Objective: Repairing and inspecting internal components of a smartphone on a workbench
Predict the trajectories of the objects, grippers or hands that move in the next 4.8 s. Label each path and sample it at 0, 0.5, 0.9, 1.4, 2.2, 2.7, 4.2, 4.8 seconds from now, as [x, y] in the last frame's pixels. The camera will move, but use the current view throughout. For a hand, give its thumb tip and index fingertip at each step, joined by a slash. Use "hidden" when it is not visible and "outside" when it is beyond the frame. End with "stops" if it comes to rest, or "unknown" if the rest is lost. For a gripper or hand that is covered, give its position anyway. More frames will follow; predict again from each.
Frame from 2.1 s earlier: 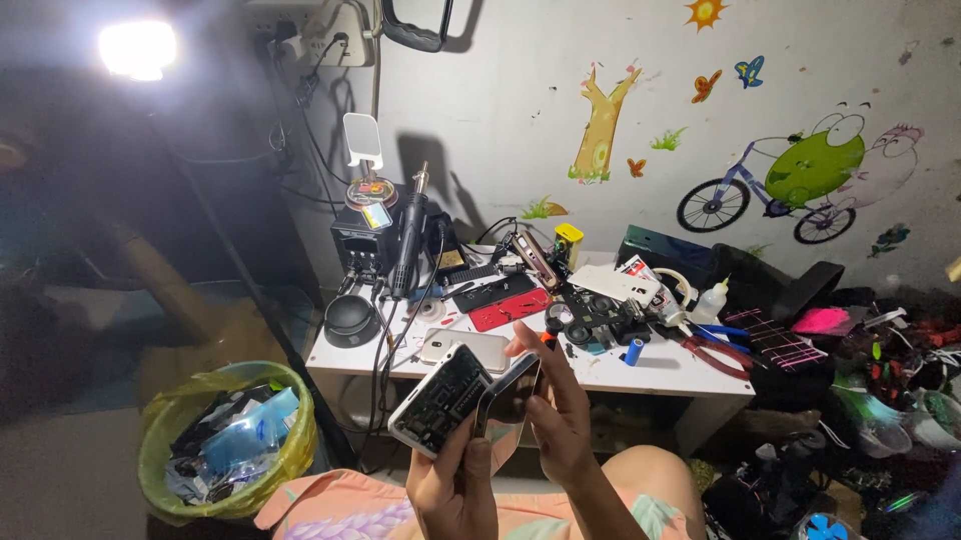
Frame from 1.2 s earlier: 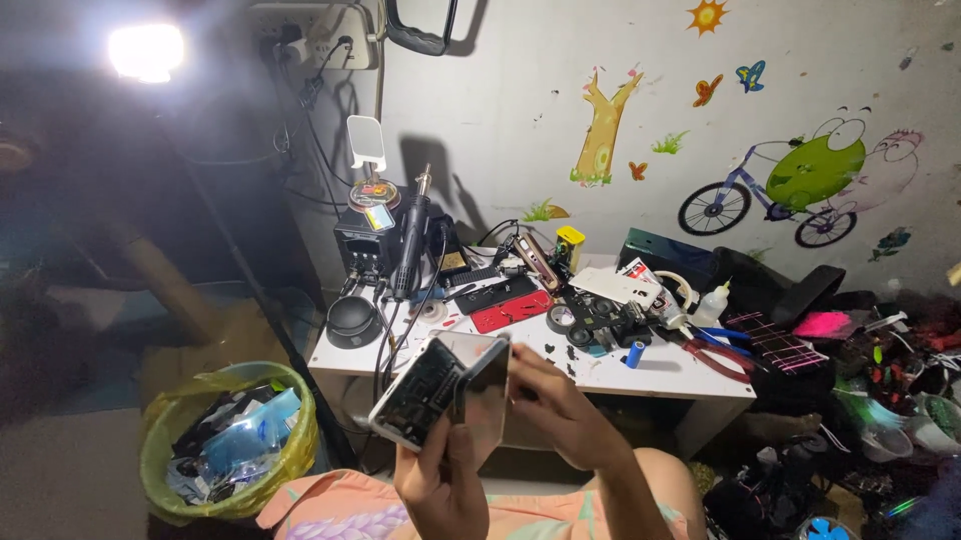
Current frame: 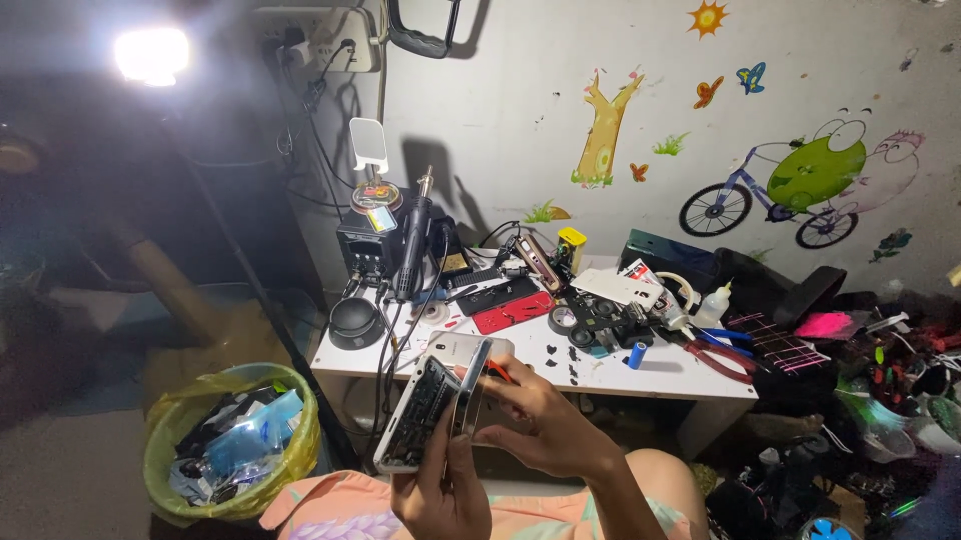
opened white Samsung phone: [416, 415] [376, 376] [406, 367] [410, 367] [382, 379] [436, 376] [421, 370] [419, 370]
smartphone in a clear case: [471, 393] [452, 400] [476, 402] [475, 398] [453, 395] [494, 398] [490, 414] [489, 413]
orange and black screwdriver: [499, 370] [498, 358] [519, 343] [517, 335] [519, 344] [539, 338] [553, 354] [551, 352]
left hand: [456, 438]/[447, 407] [416, 408]/[434, 415] [433, 398]/[458, 385] [437, 397]/[456, 386] [419, 404]/[440, 398] [466, 411]/[468, 401] [449, 406]/[478, 391] [448, 406]/[477, 390]
right hand: [475, 431]/[457, 383] [488, 405]/[464, 365] [478, 393]/[481, 338] [508, 361]/[488, 332] [496, 365]/[477, 365] [498, 372]/[499, 329] [490, 395]/[510, 339] [503, 392]/[509, 340]

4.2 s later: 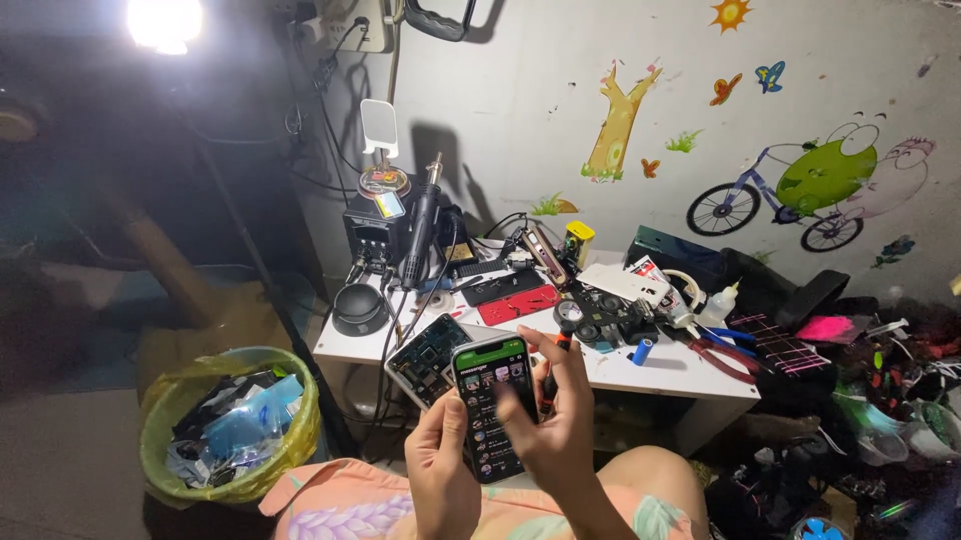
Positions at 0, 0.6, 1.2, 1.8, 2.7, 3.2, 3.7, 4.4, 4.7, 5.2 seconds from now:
opened white Samsung phone: [426, 361] [424, 361] [376, 364] [369, 361] [326, 377] [325, 379] [316, 374] [325, 376] [363, 378] [491, 400]
smartphone in a clear case: [495, 408] [495, 407] [456, 395] [451, 394] [403, 89] [386, 107] [374, 101] [378, 105] [383, 123] [383, 123]
orange and black screwdriver: [562, 349] [560, 348] [539, 353] [522, 346] [467, 75] [441, 90] [430, 81] [440, 81] [492, 78] [620, 305]
Samsung phone battery: hidden hidden hidden hidden [339, 377] [341, 386] [332, 382] [340, 383] [382, 391] [506, 412]
left hand: [454, 399]/[482, 384] [453, 398]/[481, 383] [413, 397]/[441, 386] [405, 395]/[435, 391] [327, 373]/[278, 359] [316, 373]/[244, 374] [308, 366]/[246, 360] [319, 371]/[261, 362] [362, 376]/[335, 354] [491, 395]/[470, 367]
right hand: [497, 389]/[519, 333] [511, 387]/[518, 334] [496, 386]/[489, 355] [486, 381]/[479, 356] [432, 95]/[443, 108] [410, 105]/[419, 113] [399, 97]/[409, 104] [408, 98]/[415, 91] [463, 101]/[459, 77] [612, 309]/[610, 267]

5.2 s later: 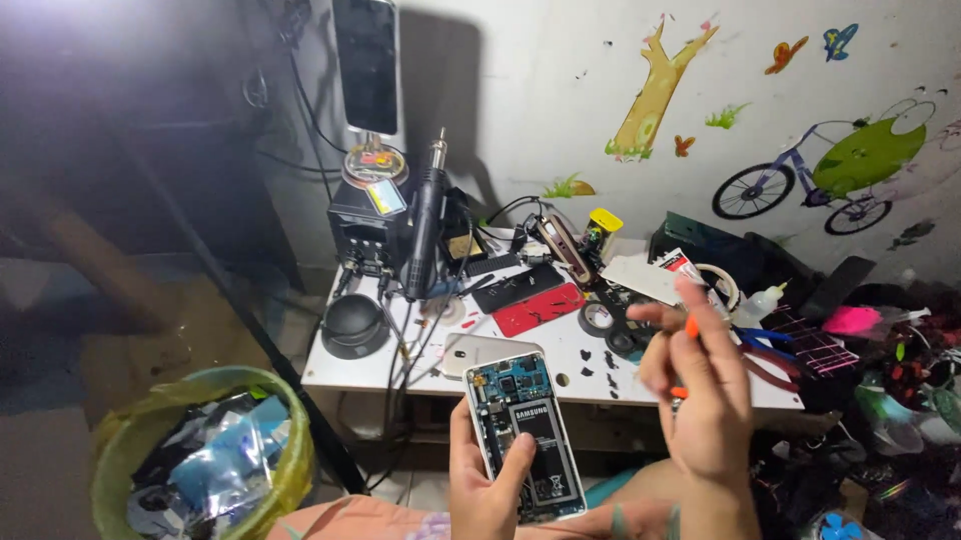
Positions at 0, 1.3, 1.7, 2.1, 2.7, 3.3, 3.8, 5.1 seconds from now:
opened white Samsung phone: [524, 436] [481, 418] [474, 420] [491, 421] [486, 415] [394, 432] [440, 421] [560, 486]
orange and black screwdriver: [689, 333] [559, 387] [560, 395] [553, 396] [536, 392] [522, 408] [582, 388] [775, 408]
Samsung phone battery: [544, 451] [494, 409] [490, 412] [506, 412] [505, 405] [525, 401] [581, 386] [730, 380]
left hand: [525, 434]/[493, 394] [456, 406]/[440, 367] [421, 409]/[430, 367] [437, 403]/[456, 365] [444, 394]/[455, 352] [376, 384]/[400, 386] [425, 422]/[399, 381] [554, 446]/[546, 433]
right hand: [679, 338]/[675, 284] [526, 453]/[518, 418] [514, 461]/[523, 420] [509, 467]/[512, 421] [512, 471]/[504, 413] [501, 459]/[494, 424] [573, 418]/[540, 406] [739, 404]/[736, 394]

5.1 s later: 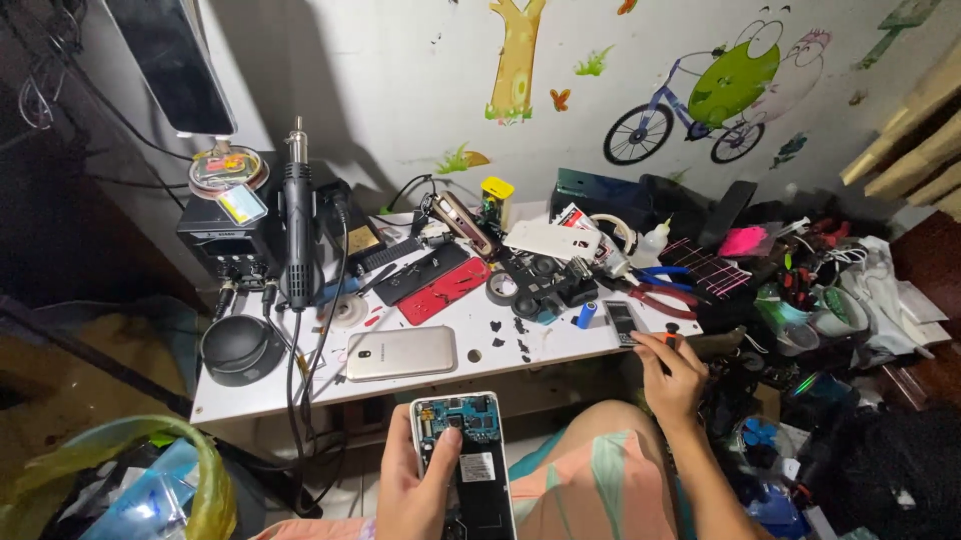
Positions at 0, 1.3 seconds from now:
opened white Samsung phone: [464, 465] [466, 486]
orange and black screwdriver: [671, 339] [515, 399]
left hand: [452, 427]/[448, 416] [477, 462]/[454, 444]
right hand: [640, 342]/[637, 333] [503, 442]/[471, 422]

